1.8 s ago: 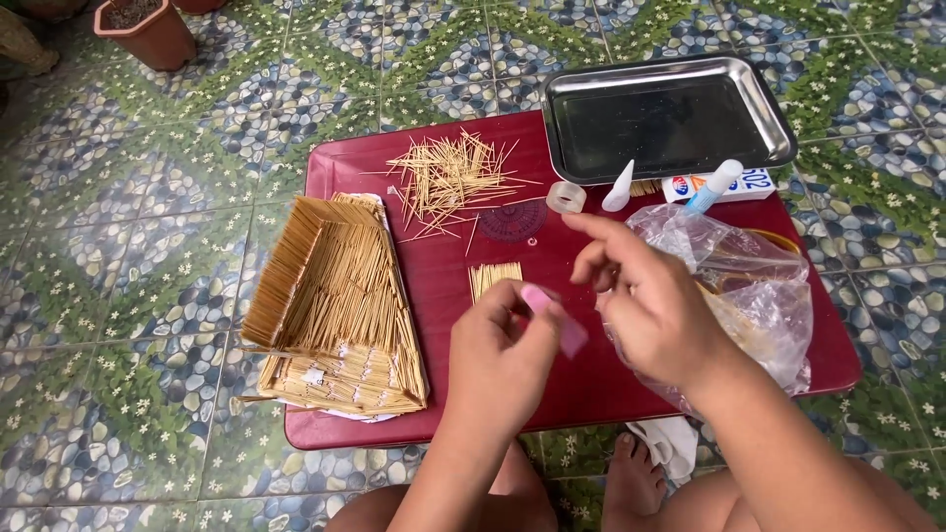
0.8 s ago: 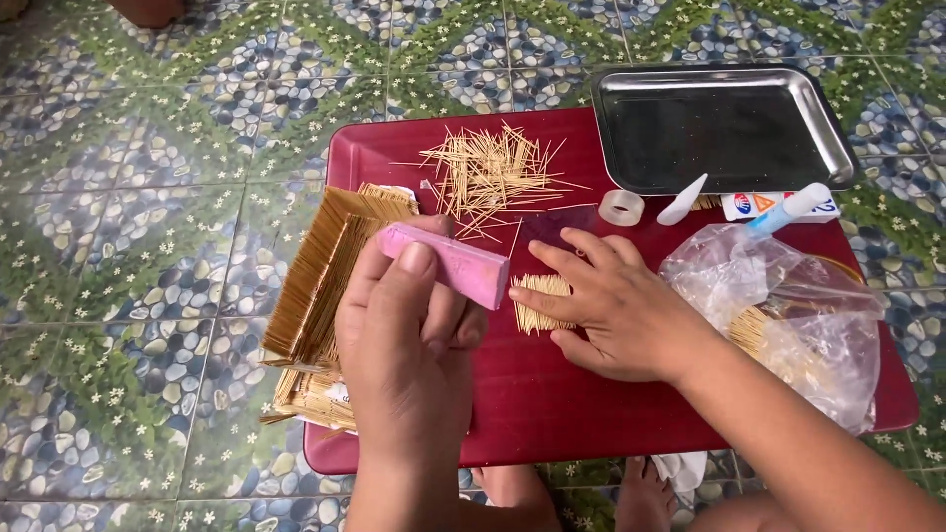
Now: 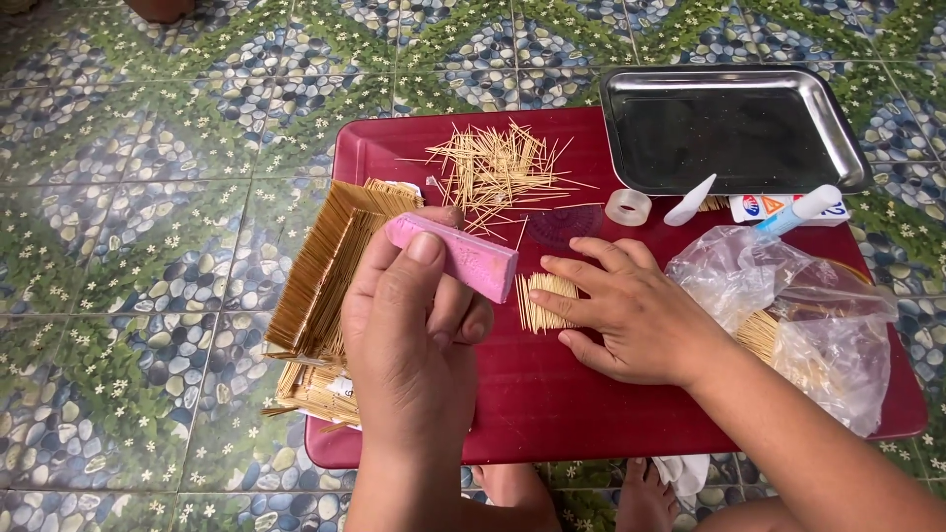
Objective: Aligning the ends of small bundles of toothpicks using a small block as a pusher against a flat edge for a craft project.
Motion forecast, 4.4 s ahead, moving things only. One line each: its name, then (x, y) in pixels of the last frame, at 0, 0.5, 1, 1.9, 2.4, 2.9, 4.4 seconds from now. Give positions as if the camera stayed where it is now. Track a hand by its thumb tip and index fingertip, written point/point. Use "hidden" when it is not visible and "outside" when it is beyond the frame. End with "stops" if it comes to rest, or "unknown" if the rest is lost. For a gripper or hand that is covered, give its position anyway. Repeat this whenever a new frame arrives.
right hand: (562, 334)/(536, 303) (553, 336)/(535, 300) (555, 336)/(537, 298) (551, 348)/(531, 277) (546, 354)/(528, 281) (531, 351)/(511, 288) (565, 253)/(561, 211)

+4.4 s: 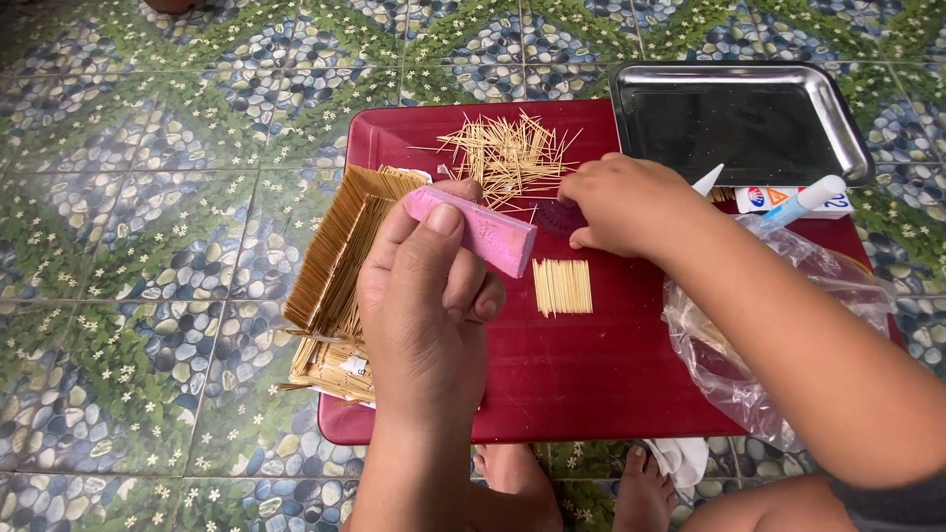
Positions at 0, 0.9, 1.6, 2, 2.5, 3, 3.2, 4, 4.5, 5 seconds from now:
translucent purple protractor: (562, 217) (556, 221) (560, 219) (564, 215) (615, 254) (561, 219) (573, 215) (615, 202) (577, 200) (575, 204)
left hand: (446, 218)/(473, 196) (435, 216)/(463, 194) (435, 218)/(460, 194) (435, 220)/(460, 193) (434, 217)/(460, 189) (434, 216)/(462, 193) (434, 217)/(459, 192) stops
right hand: (575, 246)/(572, 205) (575, 250)/(576, 205) (582, 254)/(569, 199) (584, 248)/(576, 210) (608, 243)/(620, 247) (567, 220)/(565, 219) (532, 219)/(530, 221) (632, 175)/(631, 193) (565, 173)/(586, 192) (517, 203)/(514, 204)

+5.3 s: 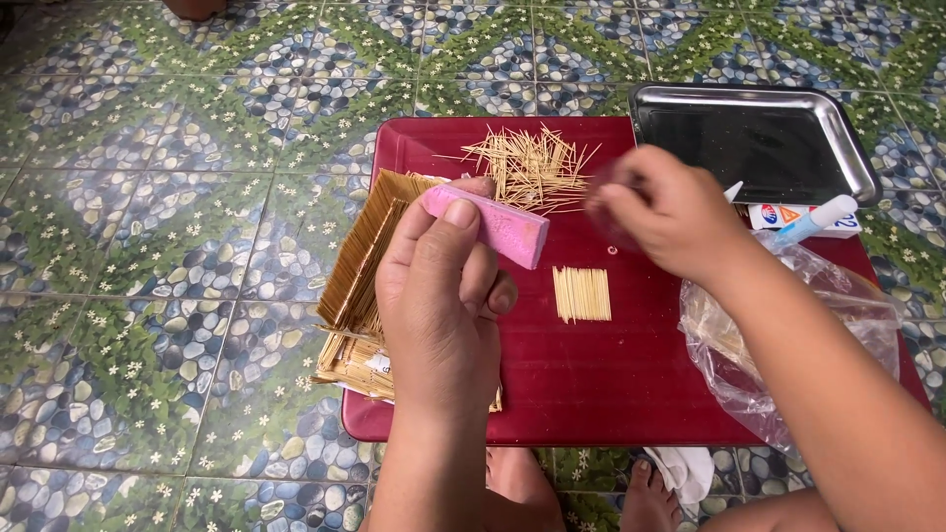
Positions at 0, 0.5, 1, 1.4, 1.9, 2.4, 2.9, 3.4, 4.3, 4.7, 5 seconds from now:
translucent purple protractor: (615, 210) (594, 224) (578, 235) (568, 252) (567, 255) (571, 253) (567, 262) (566, 266) (569, 282) stops
right hand: (605, 188)/(611, 198) (631, 193)/(611, 203) (588, 219)/(572, 215) (570, 233)/(553, 231) (567, 237)/(551, 236) (577, 232)/(560, 228) (568, 248)/(554, 244) (569, 251)/(552, 247) (566, 265)/(553, 263) (565, 271)/(551, 270) (566, 271)/(551, 271)

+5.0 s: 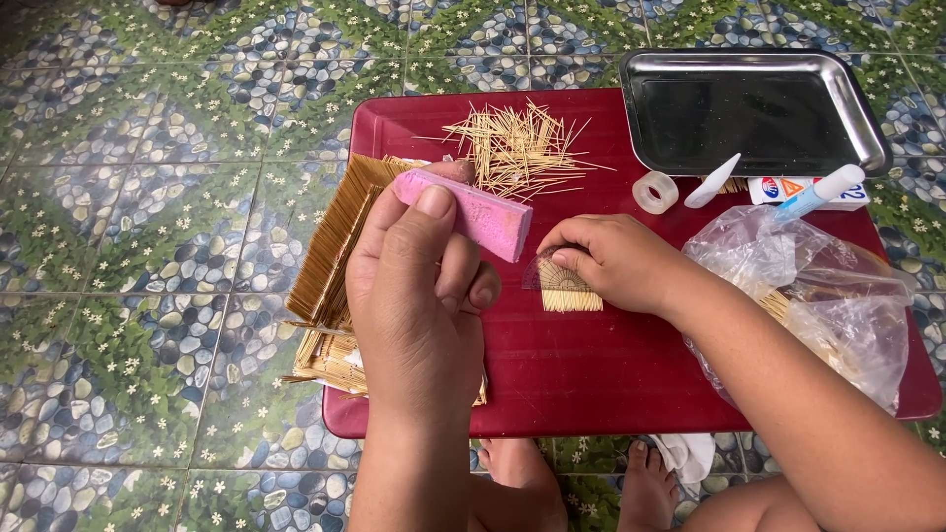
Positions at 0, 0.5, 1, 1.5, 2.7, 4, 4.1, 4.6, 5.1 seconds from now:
pink block: (466, 213) (458, 213) (465, 210) (470, 213) (472, 216) (490, 217) stops
translucent purple protractor: (559, 273) (577, 320) (581, 340) (579, 334) stops
left hand: (438, 199)/(463, 176) (432, 200)/(461, 176) (439, 197)/(466, 177) (444, 201)/(470, 185) (445, 200)/(472, 185) (467, 202)/(491, 180) stops
right hand: (554, 256)/(540, 256) (593, 341)/(595, 326) (579, 377)/(571, 366) (578, 375)/(573, 361) (583, 365)/(570, 350) (582, 361)/(571, 347) (582, 361)/(570, 348) (588, 368)/(576, 353) (585, 368)/(574, 353)

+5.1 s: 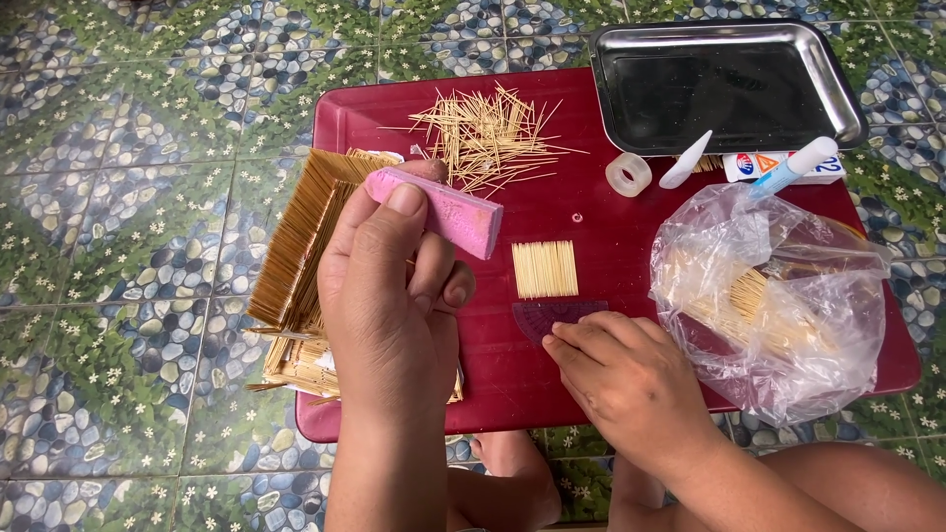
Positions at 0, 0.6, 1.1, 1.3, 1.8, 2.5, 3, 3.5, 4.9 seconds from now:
pink block: (436, 211) (436, 210) (435, 210) (435, 210) (438, 210) (435, 208) (436, 208) (538, 246) (594, 260)
left hand: (409, 197)/(438, 173) (408, 194)/(436, 170) (407, 195)/(436, 171) (409, 193)/(438, 172) (411, 195)/(440, 171) (410, 192)/(438, 172) (409, 193)/(438, 172) (532, 222)/(536, 243) (578, 236)/(594, 233)

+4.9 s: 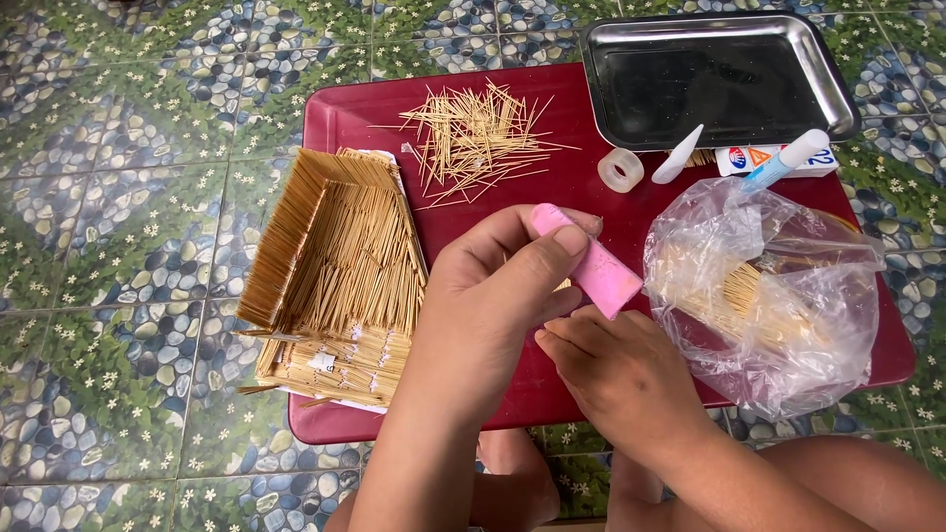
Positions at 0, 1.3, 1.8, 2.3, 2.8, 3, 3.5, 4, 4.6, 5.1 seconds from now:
pink block: (587, 260) (536, 242) (538, 244) (557, 250) (558, 249) (562, 253) (569, 251) (589, 258) (568, 249) (547, 243)
left hand: (570, 236)/(586, 232) (515, 216)/(541, 206) (521, 219)/(544, 207) (544, 228)/(562, 225) (545, 229)/(562, 224) (554, 229)/(564, 238) (552, 230)/(569, 224) (576, 237)/(584, 239) (551, 228)/(573, 216) (529, 221)/(550, 210)

